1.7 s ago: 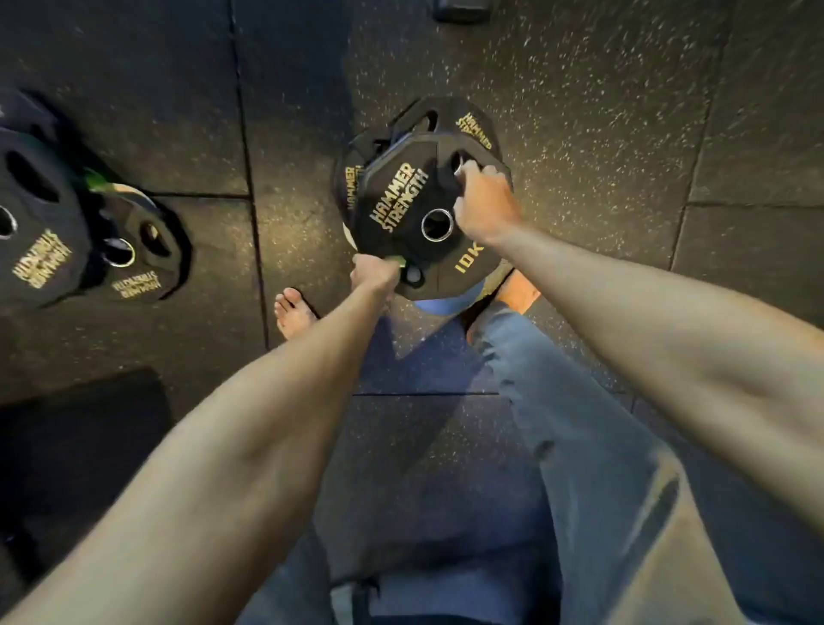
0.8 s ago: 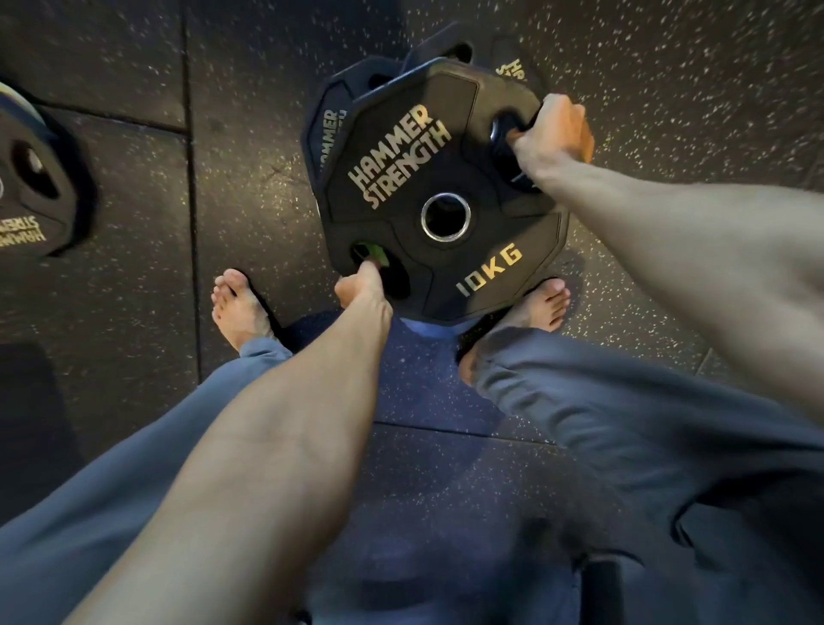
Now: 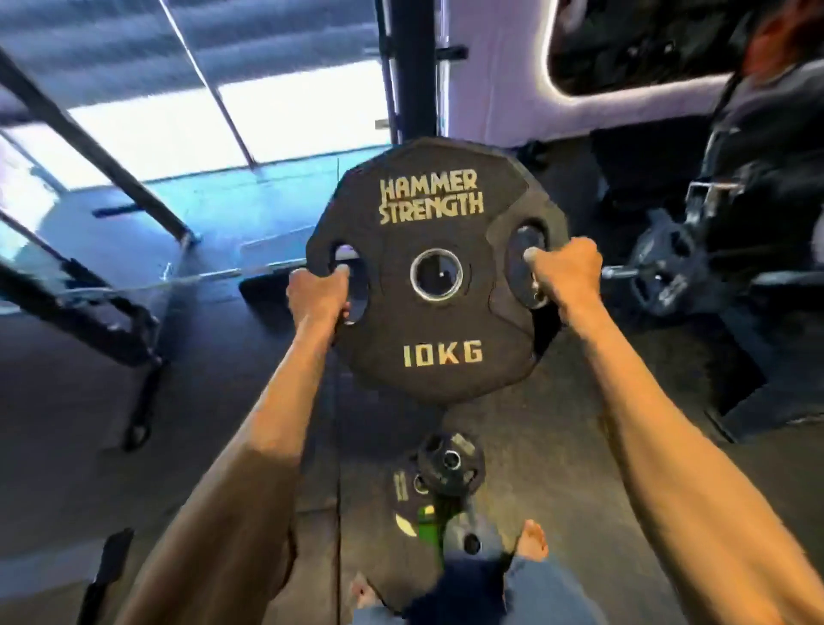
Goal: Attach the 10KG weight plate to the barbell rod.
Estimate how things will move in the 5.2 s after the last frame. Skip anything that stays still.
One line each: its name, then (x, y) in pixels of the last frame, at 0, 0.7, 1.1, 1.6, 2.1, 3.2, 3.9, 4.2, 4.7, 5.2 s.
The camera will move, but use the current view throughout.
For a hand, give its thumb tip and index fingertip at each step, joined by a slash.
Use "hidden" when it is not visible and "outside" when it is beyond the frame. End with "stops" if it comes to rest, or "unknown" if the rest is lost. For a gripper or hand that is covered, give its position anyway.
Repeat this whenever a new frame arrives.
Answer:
black 10KG weight plate: (436, 271) outside outside outside outside outside outside outside outside outside
left hand: (349, 265)/(345, 284) outside outside outside outside outside outside outside outside outside
right hand: (523, 253)/(542, 264) outside outside outside outside outside outside outside outside outside

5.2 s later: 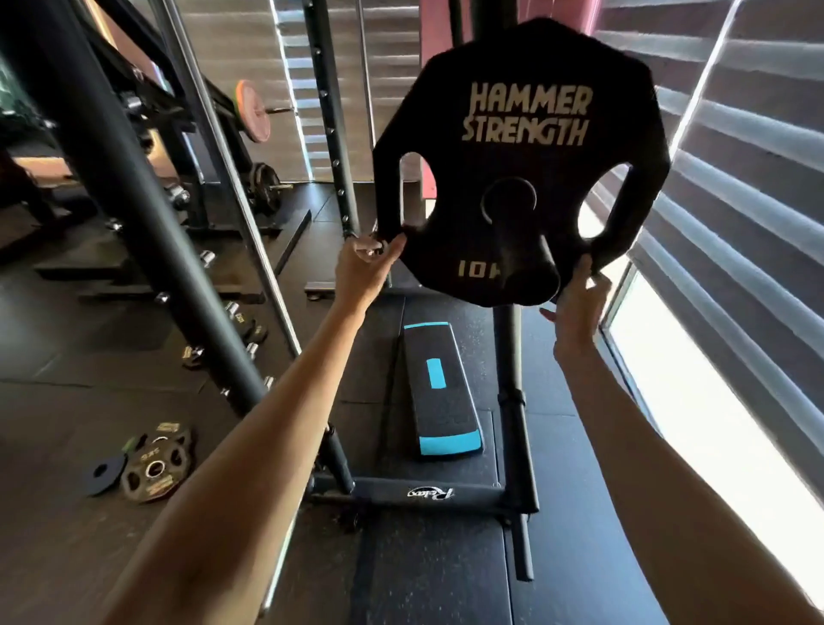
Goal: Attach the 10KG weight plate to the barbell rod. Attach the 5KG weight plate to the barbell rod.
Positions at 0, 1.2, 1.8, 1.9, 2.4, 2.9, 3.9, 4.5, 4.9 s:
black 5KG weight plate: (154, 469) (154, 469) (154, 469) (154, 469) (154, 469) (154, 469) (111, 419) (1, 266) outside
left hand: (403, 236)/(380, 253) outside outside outside (25, 453)/(28, 456) (107, 473)/(105, 477) (88, 425)/(85, 427) outside outside
right hand: (581, 259)/(582, 269) (6, 567)/(21, 568) (16, 460)/(6, 462) (28, 446)/(23, 452) (72, 430)/(64, 433) (154, 449)/(163, 447) (137, 407)/(150, 408) (20, 264)/(24, 269) outside

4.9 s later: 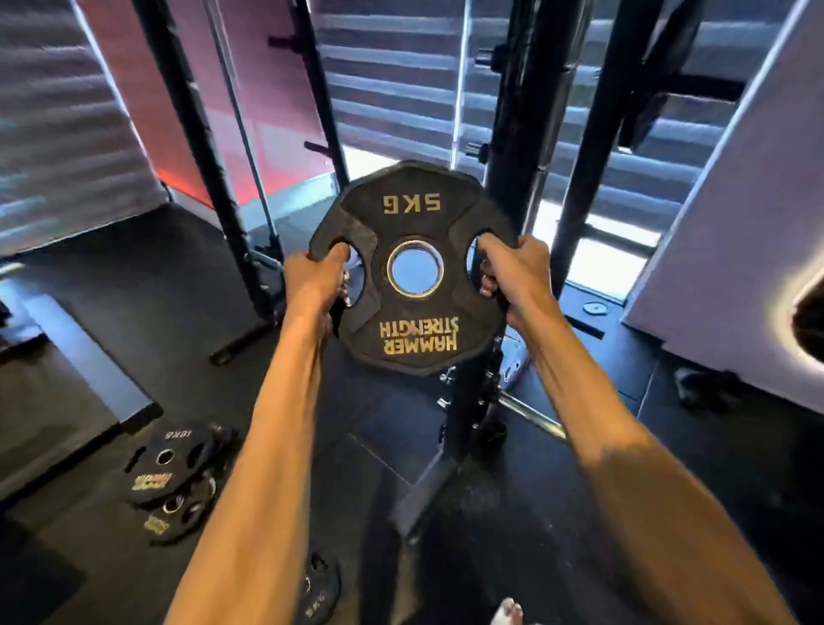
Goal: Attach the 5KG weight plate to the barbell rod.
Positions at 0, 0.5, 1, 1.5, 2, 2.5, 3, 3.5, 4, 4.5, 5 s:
black 5KG weight plate: (415, 268) (704, 254) outside outside (813, 133) (773, 115) (745, 100) (717, 97) (676, 86) (672, 85) hidden
left hand: (344, 251)/(344, 255) (641, 216)/(635, 221) (789, 204)/(785, 209) (801, 139)/(786, 151) (789, 105)/(770, 114) (754, 95)/(752, 98) (744, 80)/(741, 81) (730, 84)/(723, 83) (685, 79)/(661, 69) (675, 131)/(653, 137) (692, 336)/(690, 338)
right hand: (479, 249)/(488, 253) (808, 243)/(808, 256) outside outside outside (815, 102)/(817, 104) (774, 85)/(771, 87) (736, 82)/(735, 78) (701, 77)/(699, 56) (685, 132)/(670, 126) (679, 324)/(662, 330)

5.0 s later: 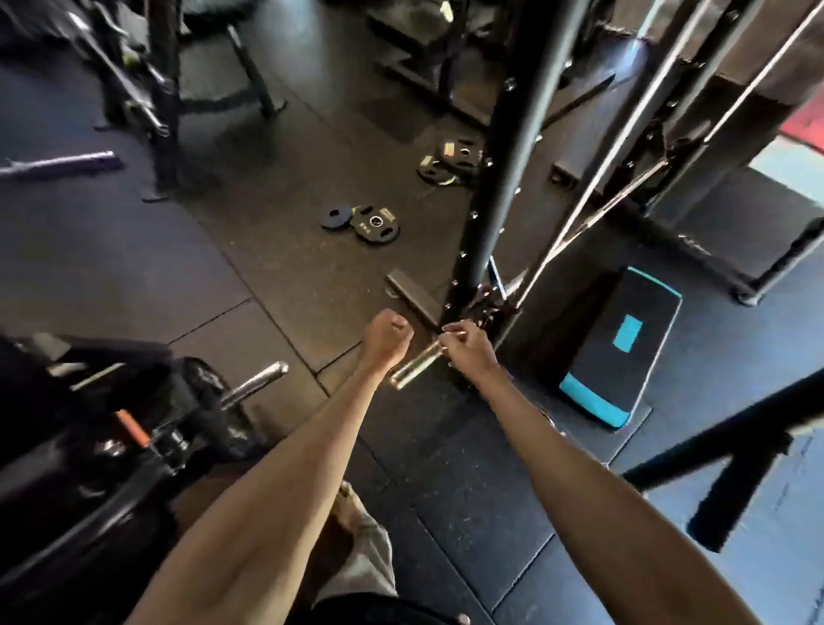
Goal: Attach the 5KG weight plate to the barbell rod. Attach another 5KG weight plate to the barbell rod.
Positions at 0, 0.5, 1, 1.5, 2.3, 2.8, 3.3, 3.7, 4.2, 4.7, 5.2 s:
black 5KG weight plate: (376, 224) (376, 224) (376, 224) (376, 224) (376, 224) (376, 224) (376, 225) (379, 205) (380, 146) (371, 28) outside
left hand: (408, 331)/(409, 335) (265, 322)/(262, 332) (270, 225)/(270, 233) (295, 157)/(295, 166) (341, 156)/(338, 158) (362, 206)/(359, 205) (362, 215)/(359, 214) (372, 191)/(370, 192) (374, 135)/(377, 138) (379, 19)/(379, 13) outside
right hand: (435, 337)/(440, 335) (307, 318)/(313, 323) (305, 230)/(307, 236) (323, 165)/(322, 170) (363, 176)/(368, 186) (382, 224)/(386, 230) (387, 236)/(394, 240) (390, 220)/(397, 229) (385, 152)/(386, 167) (364, 35)/(358, 45) outside

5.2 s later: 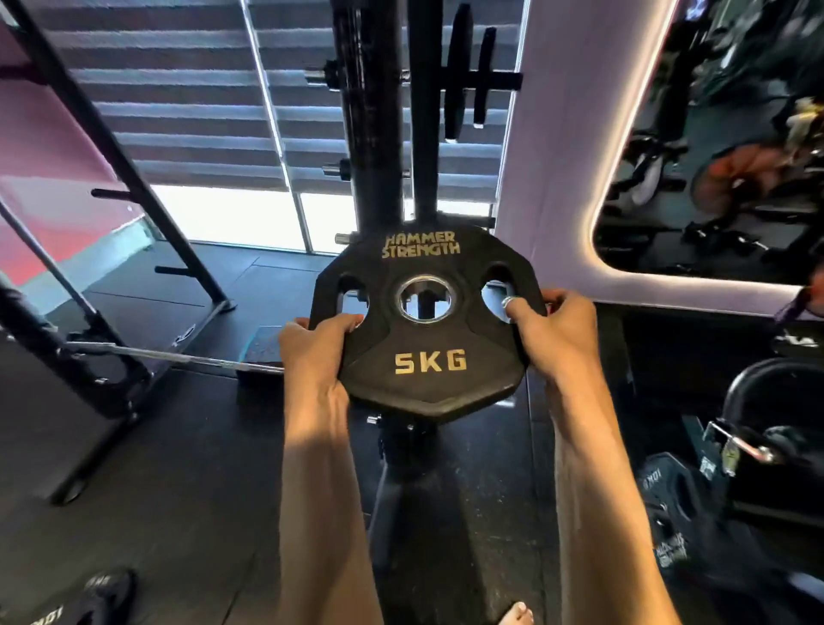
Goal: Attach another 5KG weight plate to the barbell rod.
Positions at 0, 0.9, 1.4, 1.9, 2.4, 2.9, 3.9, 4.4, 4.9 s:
black 5KG weight plate: (425, 316) (600, 207) (614, 159) (612, 124) (559, 93) (536, 83) (516, 79) (500, 78) (500, 77)
left hand: (364, 322)/(347, 315) (558, 203)/(550, 201) (583, 148)/(571, 152) (588, 108)/(580, 114) (540, 71)/(536, 81) (532, 61)/(526, 71) (518, 66)/(512, 69) (505, 66)/(496, 67) (503, 74)/(491, 76)
right hand: (508, 302)/(512, 298) (646, 217)/(644, 217) (658, 156)/(656, 172) (646, 120)/(646, 127) (577, 93)/(573, 100) (541, 80)/(537, 85) (519, 81)/(509, 80) (503, 78)/(496, 71) (506, 82)/(501, 79)

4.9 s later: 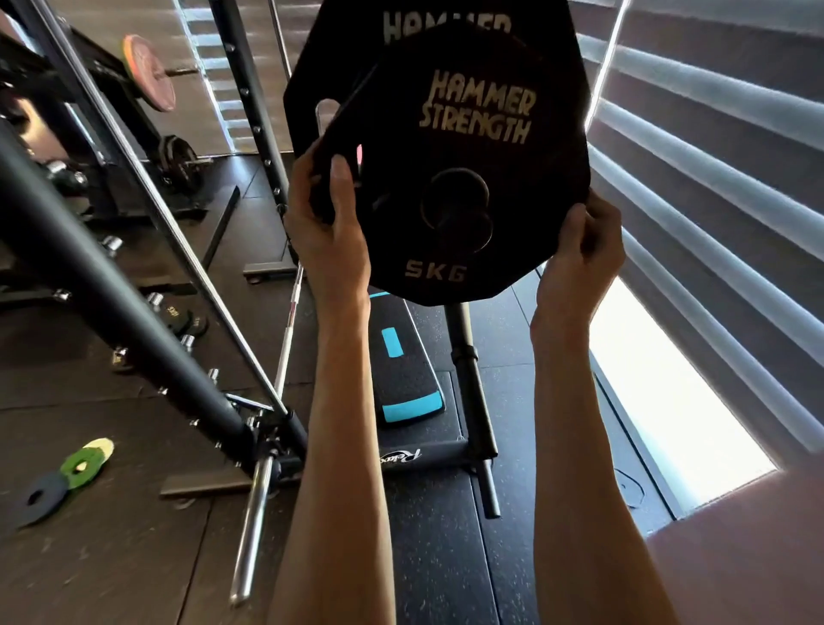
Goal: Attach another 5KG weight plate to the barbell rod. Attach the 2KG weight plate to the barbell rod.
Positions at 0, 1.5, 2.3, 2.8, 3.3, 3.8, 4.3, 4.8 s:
small blue weight plate: (37, 497) (37, 497) (37, 497) (37, 497) (37, 497) (37, 497) (40, 499) (22, 487)
small green weight plate: (81, 466) (81, 466) (81, 466) (81, 466) (81, 466) (81, 466) (81, 464) (63, 465)
left hand: (337, 168)/(334, 159) outside outside outside outside (28, 496)/(24, 496) (50, 514)/(41, 503) (31, 492)/(29, 488)
right hand: (574, 211)/(567, 196) outside outside outside unknown

